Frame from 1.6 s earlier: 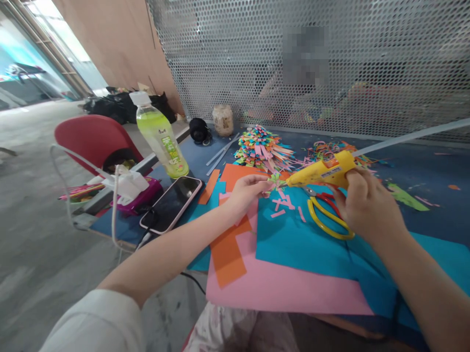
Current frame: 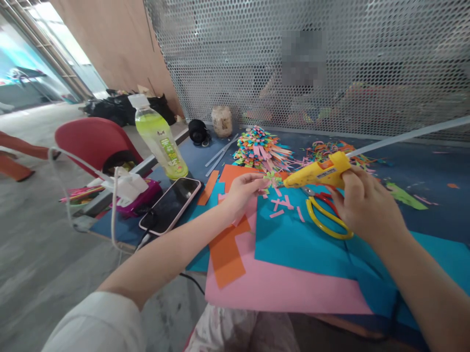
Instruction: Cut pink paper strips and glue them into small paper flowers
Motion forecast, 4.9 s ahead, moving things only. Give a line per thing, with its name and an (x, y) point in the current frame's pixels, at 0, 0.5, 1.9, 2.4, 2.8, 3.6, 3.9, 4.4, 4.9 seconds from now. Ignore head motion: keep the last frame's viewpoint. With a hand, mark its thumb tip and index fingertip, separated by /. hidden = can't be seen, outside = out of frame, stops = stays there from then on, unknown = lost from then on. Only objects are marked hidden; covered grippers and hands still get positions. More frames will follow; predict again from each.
yellow hot glue gun: (324, 172) (352, 165) (377, 192) stops
small pink and green paper flower: (273, 180) (270, 175) (303, 199) (303, 206) (306, 212) (306, 211) (305, 202) (303, 204) (307, 210)
left hand: (271, 180)/(266, 179) (268, 173)/(261, 174) (281, 195)/(285, 183) (291, 209)/(297, 190) (294, 216)/(303, 203) (279, 192)/(282, 170) (273, 182)/(272, 166) (286, 203)/(293, 182) (293, 218)/(307, 200)
right hand: (329, 188)/(337, 171) (343, 182)/(364, 169) (308, 201)/(308, 202) (310, 208)/(309, 209) (318, 217)/(307, 212) (318, 215)/(306, 209) (317, 207)/(313, 205) (313, 207)/(312, 207) (317, 216)/(306, 210)

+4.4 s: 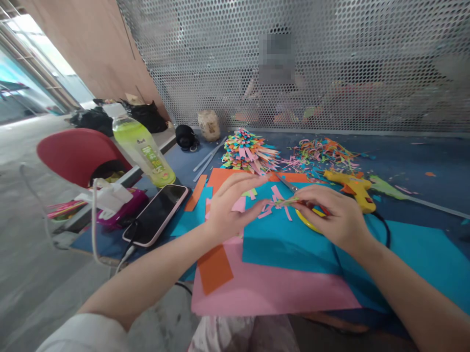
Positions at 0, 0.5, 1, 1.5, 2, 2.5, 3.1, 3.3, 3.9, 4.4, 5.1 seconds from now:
left hand: (267, 203)/(269, 182) (273, 218)/(280, 199) (277, 218)/(282, 206) (276, 218)/(283, 208) (275, 216)/(281, 207) (268, 202)/(269, 183) (270, 205)/(270, 186) (270, 206)/(271, 187) (271, 206)/(270, 188) (272, 207)/(271, 192) (272, 208)/(276, 191)

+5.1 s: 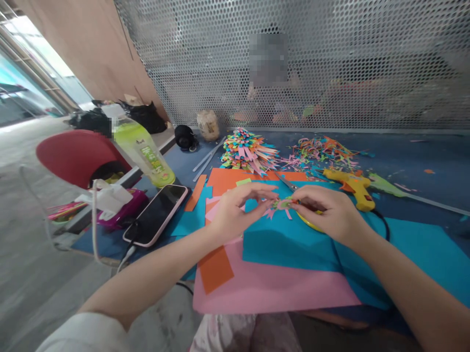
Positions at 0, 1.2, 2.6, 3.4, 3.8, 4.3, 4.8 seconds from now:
small pink and green paper flower: (282, 204) (278, 209) (279, 209) (279, 206) (286, 198) (293, 187) (296, 186)
left hand: (272, 206)/(276, 190) (274, 203)/(270, 187) (273, 202)/(268, 186) (267, 192)/(263, 184) (274, 202)/(274, 194) unknown
right hand: (291, 205)/(290, 207) (284, 210)/(285, 211) (285, 210)/(285, 211) (286, 206)/(288, 208) (291, 198)/(293, 201) (301, 190)/(303, 192) (306, 187)/(306, 191)

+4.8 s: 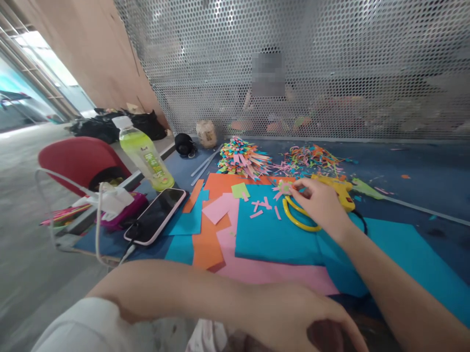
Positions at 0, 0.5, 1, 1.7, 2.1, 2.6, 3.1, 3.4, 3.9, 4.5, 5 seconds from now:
yellow hot glue gun: (337, 188) (337, 188) (337, 188) (337, 188) (337, 188) (336, 186) (334, 170) (298, 164) (287, 173) stops
small pink and green paper flower: (284, 189) (281, 190) (281, 190) (280, 210) (279, 223) stops
short pink paper strip: hidden hidden hidden (292, 226) (257, 186) (261, 196) (258, 193) (254, 188) stops
left hand: outside (252, 211)/(266, 209) (259, 213)/(271, 209) (282, 209)/(289, 195) (257, 187)/(253, 180) (261, 192)/(258, 187) (259, 189)/(256, 185) (257, 184)/(252, 182) stops
right hand: (292, 190)/(293, 193) (290, 192)/(288, 193) (290, 193)/(287, 193) (284, 204)/(278, 203) (300, 200)/(290, 195) (317, 186)/(336, 193) (327, 176)/(340, 180) (303, 183)/(316, 167) (299, 185)/(303, 173) stops

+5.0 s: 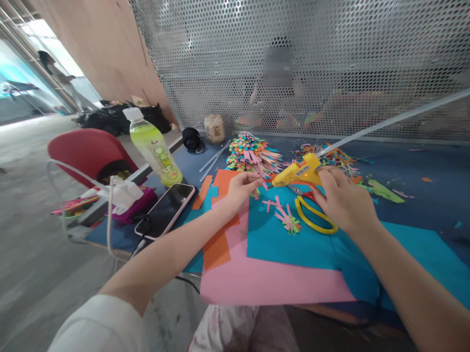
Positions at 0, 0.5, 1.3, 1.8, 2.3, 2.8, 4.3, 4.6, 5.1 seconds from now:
yellow hot glue gun: (300, 173) (300, 172) (304, 170) (332, 168) (344, 183) stops
small pink and green paper flower: (292, 223) (292, 223) (292, 223) (292, 223) (292, 223) (292, 223) (283, 210) (285, 206) (285, 204)
short pink paper strip: (265, 185) (264, 184) (268, 186) (268, 188) (272, 191) (272, 189) (272, 189) (274, 191) (278, 192)
left hand: (268, 179)/(261, 178) (268, 179)/(260, 178) (270, 181)/(264, 180) (271, 182)/(264, 180) (272, 184)/(267, 181) (271, 182)/(267, 179) (271, 182)/(267, 179) (272, 183)/(268, 181) (276, 189)/(271, 182)
right hand: (314, 186)/(316, 174) (314, 187)/(316, 174) (318, 186)/(318, 173) (329, 181)/(344, 174) (333, 186)/(358, 185) (304, 203)/(284, 202) (289, 215)/(279, 216) (289, 204)/(287, 212) (287, 202)/(289, 212)

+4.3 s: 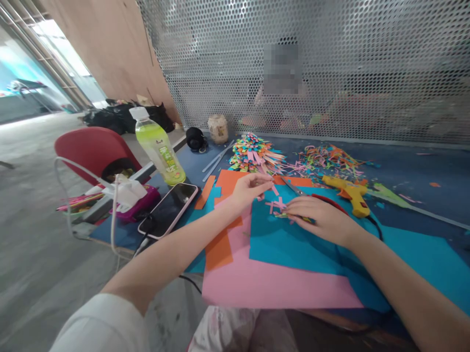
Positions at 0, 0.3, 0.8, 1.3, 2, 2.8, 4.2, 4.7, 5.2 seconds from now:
small pink and green paper flower: (286, 212) (289, 209) (289, 207) (290, 207) (289, 206) (290, 206) (290, 206) (291, 206) (291, 201)
short pink paper strip: (275, 191) (278, 193) (282, 195) (284, 195) (283, 196) hidden hidden hidden hidden
left hand: (275, 184)/(270, 181) (276, 185)/(272, 182) (280, 191)/(275, 184) (282, 191)/(276, 185) (283, 191)/(277, 185) (281, 196)/(284, 183) (282, 195)/(285, 190) (282, 195)/(285, 190) (277, 183)/(278, 181)
right hand: (292, 217)/(283, 219) (293, 206)/(291, 215) (292, 205)/(293, 215) (293, 205)/(295, 216) (293, 204)/(294, 215) (293, 204)/(295, 214) (293, 204)/(297, 215) (294, 203)/(298, 215) (300, 205)/(290, 205)

